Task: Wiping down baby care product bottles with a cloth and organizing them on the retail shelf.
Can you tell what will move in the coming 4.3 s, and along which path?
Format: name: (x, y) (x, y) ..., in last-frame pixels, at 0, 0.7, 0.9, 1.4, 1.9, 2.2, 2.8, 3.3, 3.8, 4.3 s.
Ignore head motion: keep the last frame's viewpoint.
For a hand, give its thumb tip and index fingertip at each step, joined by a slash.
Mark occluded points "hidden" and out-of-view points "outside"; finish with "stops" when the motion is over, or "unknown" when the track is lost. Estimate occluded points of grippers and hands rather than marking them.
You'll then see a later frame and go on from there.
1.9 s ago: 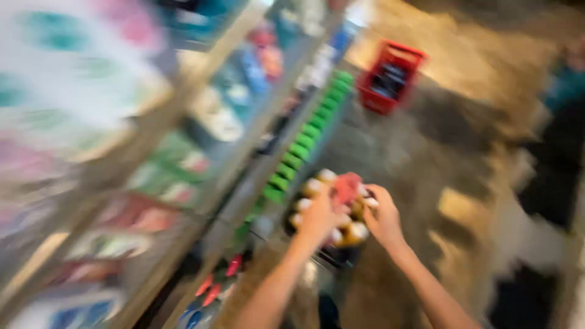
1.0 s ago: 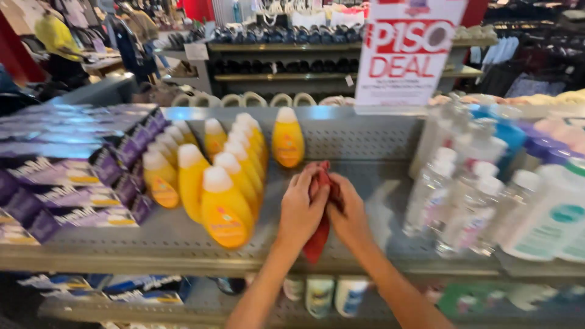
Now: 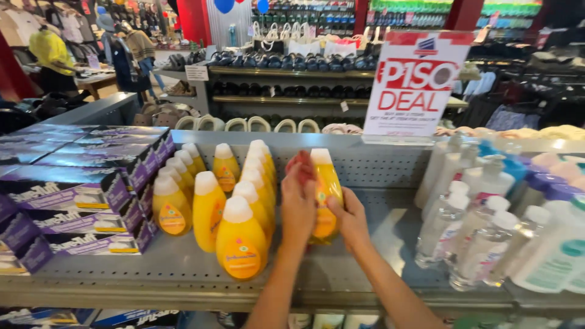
red cloth: (300, 170) (347, 216) (336, 230) (336, 272) (334, 276) (334, 276) (334, 276) (334, 276) (334, 276) (336, 269)
yellow baby shampoo bottle: (324, 196) (369, 265) (362, 277) (378, 219) (352, 213) (235, 224) (159, 223) (143, 240) (146, 254) (146, 254)
left hand: (315, 185)/(303, 165) (365, 251)/(352, 219) (349, 220)/(352, 208) (338, 251)/(329, 234) (345, 255)/(328, 217) (264, 294)/(208, 233) (170, 251)/(147, 225) (149, 281)/(145, 239) (179, 281)/(156, 273) (324, 275)/(332, 262)
right hand: (328, 196)/(329, 186) (376, 246)/(351, 241) (374, 269)/(353, 265) (374, 231)/(378, 210) (357, 221)/(355, 198) (241, 244)/(250, 198) (152, 241)/(170, 208) (148, 280)/(149, 235) (229, 290)/(225, 271) (340, 281)/(336, 261)

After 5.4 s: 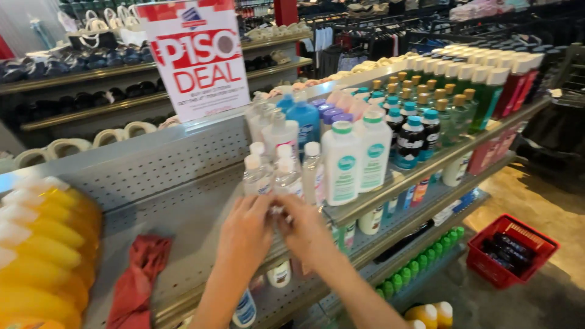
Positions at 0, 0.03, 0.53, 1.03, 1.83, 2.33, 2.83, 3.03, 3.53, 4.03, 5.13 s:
white baby powder bottle with green cap: (342, 164) (342, 164) (342, 169) (344, 169) (275, 105) (139, 146) (180, 165) (181, 170) (190, 160) (205, 148) (193, 140)
white baby powder bottle with green cap: (373, 153) (373, 153) (372, 156) (371, 156) (334, 88) (198, 123) (230, 145) (234, 154) (235, 163) (233, 165) (219, 164)
left hand: (267, 221)/(275, 198) (281, 213)/(286, 194) (345, 160)/(340, 123) (346, 167)/(347, 132) (270, 100)/(240, 70) (159, 137)/(147, 86) (202, 160)/(193, 124) (205, 165)/(198, 131) (213, 163)/(199, 128) (225, 150)/(223, 123) (206, 135)/(215, 139)
right hand: (279, 221)/(270, 198) (288, 214)/(279, 193) (363, 149)/(370, 113) (364, 158)/(373, 127) (322, 105)/(331, 35) (196, 129)/(188, 73) (224, 149)/(222, 107) (230, 157)/(226, 115) (253, 154)/(237, 123) (257, 148)/(240, 134) (241, 132)/(233, 121)

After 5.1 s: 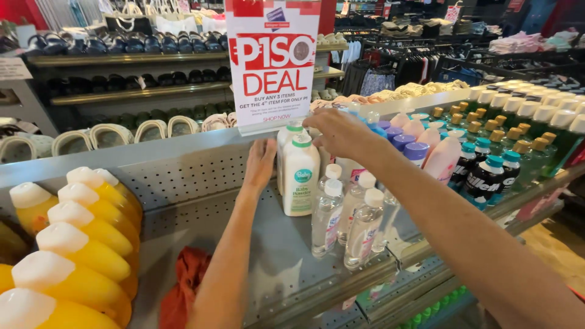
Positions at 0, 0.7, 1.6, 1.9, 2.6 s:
clear baby oil bottle: (326, 218) (325, 222) (259, 174) (256, 159) (256, 159)
clear baby oil bottle: (328, 185) (325, 184) (284, 207) (269, 189) (270, 185)
left hand: (274, 140)/(276, 144) (332, 230)/(304, 200) (258, 182)/(246, 163) (260, 205)/(253, 177) (274, 189)/(263, 164)
right hand: (316, 143)/(308, 130) (331, 175)/(317, 163) (285, 187)/(279, 170) (270, 169)/(263, 159) (301, 156)/(299, 141)

